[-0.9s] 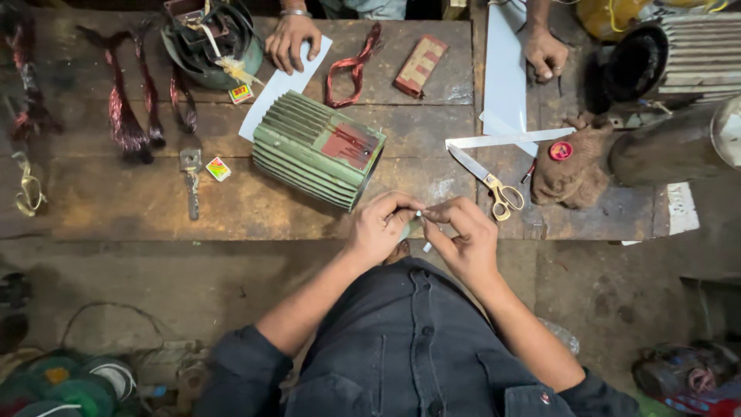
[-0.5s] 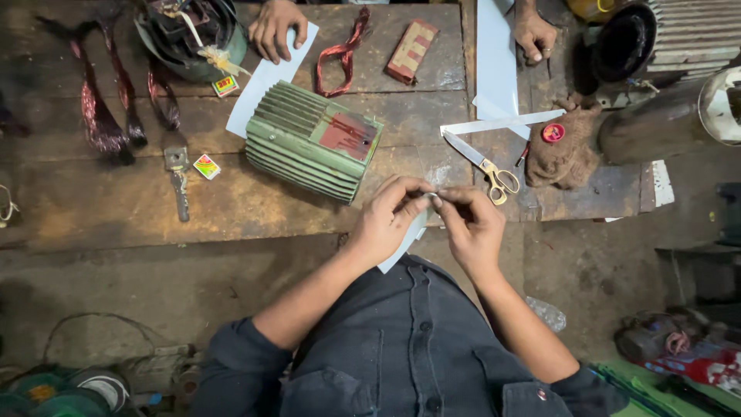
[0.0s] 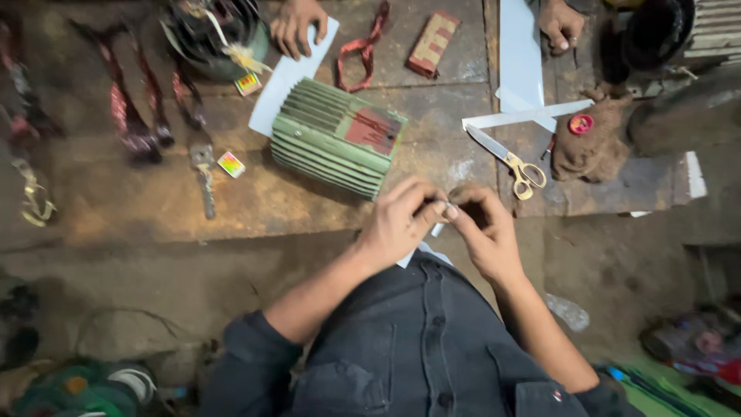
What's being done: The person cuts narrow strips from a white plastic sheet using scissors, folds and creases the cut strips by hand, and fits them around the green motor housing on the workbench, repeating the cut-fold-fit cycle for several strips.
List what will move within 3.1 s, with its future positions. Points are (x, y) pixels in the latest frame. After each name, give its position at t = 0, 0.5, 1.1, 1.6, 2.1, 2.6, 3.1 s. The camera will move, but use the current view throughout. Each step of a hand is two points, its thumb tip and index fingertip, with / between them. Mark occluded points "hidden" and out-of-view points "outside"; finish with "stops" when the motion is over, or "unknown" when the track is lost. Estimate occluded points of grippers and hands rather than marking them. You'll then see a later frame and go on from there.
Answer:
small white plastic strip: (446, 206) (434, 208) (429, 192) (437, 197) (435, 209) (439, 213) (452, 202)
left hand: (442, 206)/(438, 196) (427, 215)/(433, 195) (411, 214)/(418, 192) (430, 217)/(428, 185) (428, 209)/(430, 199) (432, 210)/(433, 204) (446, 206)/(447, 199)
right hand: (450, 210)/(455, 202) (443, 212)/(448, 208) (449, 202)/(449, 190) (448, 203)/(450, 182) (442, 216)/(446, 208) (444, 216)/(453, 215) (463, 213)/(467, 206)

